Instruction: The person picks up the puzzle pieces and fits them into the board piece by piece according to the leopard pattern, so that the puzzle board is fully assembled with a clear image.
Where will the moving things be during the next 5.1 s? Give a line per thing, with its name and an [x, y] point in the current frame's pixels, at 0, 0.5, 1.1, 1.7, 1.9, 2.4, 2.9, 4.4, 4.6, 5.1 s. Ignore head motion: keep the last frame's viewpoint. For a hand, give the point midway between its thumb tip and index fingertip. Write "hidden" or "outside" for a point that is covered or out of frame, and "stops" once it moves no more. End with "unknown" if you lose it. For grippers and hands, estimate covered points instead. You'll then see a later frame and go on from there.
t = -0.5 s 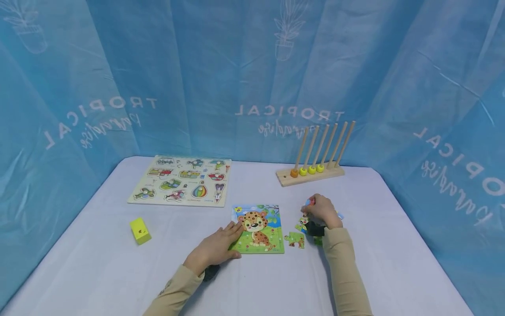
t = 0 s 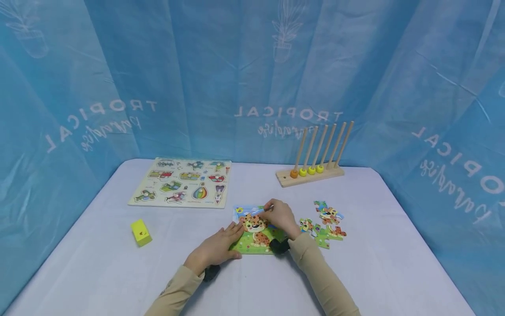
blue and orange corner puzzle piece: [256, 212] [244, 214] stops
blue leafy corner puzzle piece: [321, 206] [321, 206] [319, 205] [306, 199] [282, 208] [271, 211] stops
leopard face center puzzle piece: [327, 217] [327, 217] [327, 217] [327, 217] [327, 217] [327, 217] [327, 217] [309, 210] [283, 218] [257, 227]
right hand: [258, 210] [255, 209] [314, 202] [300, 194] [277, 202] [262, 212] [269, 208] [300, 203] [277, 208] [250, 219]

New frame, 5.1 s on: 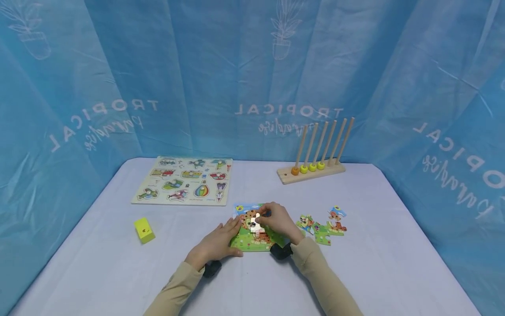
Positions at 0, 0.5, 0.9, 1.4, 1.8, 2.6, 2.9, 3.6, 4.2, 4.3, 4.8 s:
leopard forehead and sky puzzle piece: [337, 213] [337, 213] [337, 213] [337, 213] [338, 215] [310, 197] [293, 188] [254, 206] [252, 206] [252, 206] [256, 210]
right hand: [251, 216] [252, 216] [255, 211] [324, 200] [333, 209] [305, 194] [291, 185] [242, 205] [238, 209] [238, 208] [247, 197]

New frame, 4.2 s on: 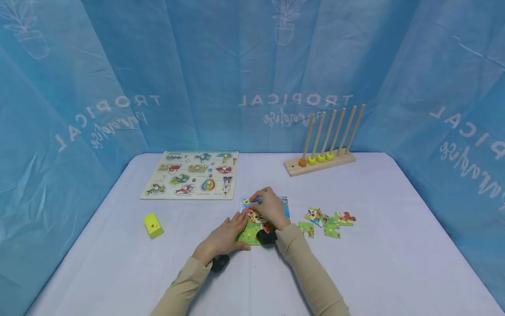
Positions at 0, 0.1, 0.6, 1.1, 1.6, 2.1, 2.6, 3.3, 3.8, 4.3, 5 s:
leopard cheek and grass puzzle piece: [313, 214] [313, 214] [313, 214] [313, 214] [313, 214] [314, 209] [315, 207] [261, 210] [256, 217] stops
right hand: [244, 204] [245, 203] [253, 192] [307, 184] [318, 202] [305, 204] [309, 194] [259, 206] [251, 216] [250, 212] [250, 208]

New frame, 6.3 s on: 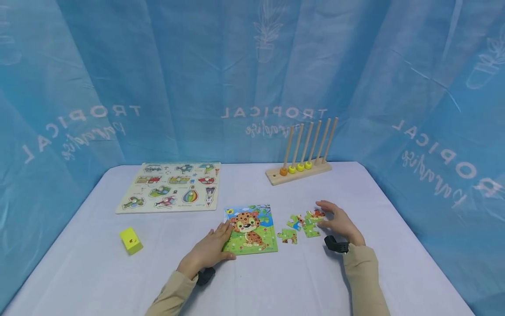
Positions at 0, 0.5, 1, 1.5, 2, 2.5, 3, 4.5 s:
leopard body and grass puzzle piece: [316, 215] [306, 210] [258, 230] [256, 238] [265, 242] stops
blue and green edge puzzle piece: [296, 222] [296, 222] [296, 222] [296, 222] [294, 222] [292, 222] [294, 220] [266, 221]
right hand: [311, 212] [299, 207] [253, 223] [242, 237] [272, 216] [285, 221] [287, 219] [255, 217]

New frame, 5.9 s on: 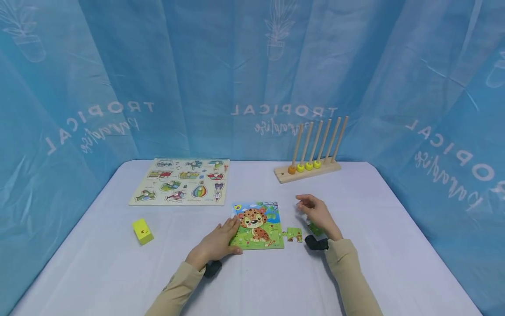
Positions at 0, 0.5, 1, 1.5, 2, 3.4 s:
green grass corner puzzle piece: [316, 229] [313, 222] [305, 210] [250, 233] [246, 237] [242, 240]
green puzzle piece with paws: [293, 234] [293, 234] [293, 234] [293, 234] [293, 234] [296, 216]
right hand: [290, 203] [305, 219] [296, 204] [246, 224] [238, 224] [283, 216]

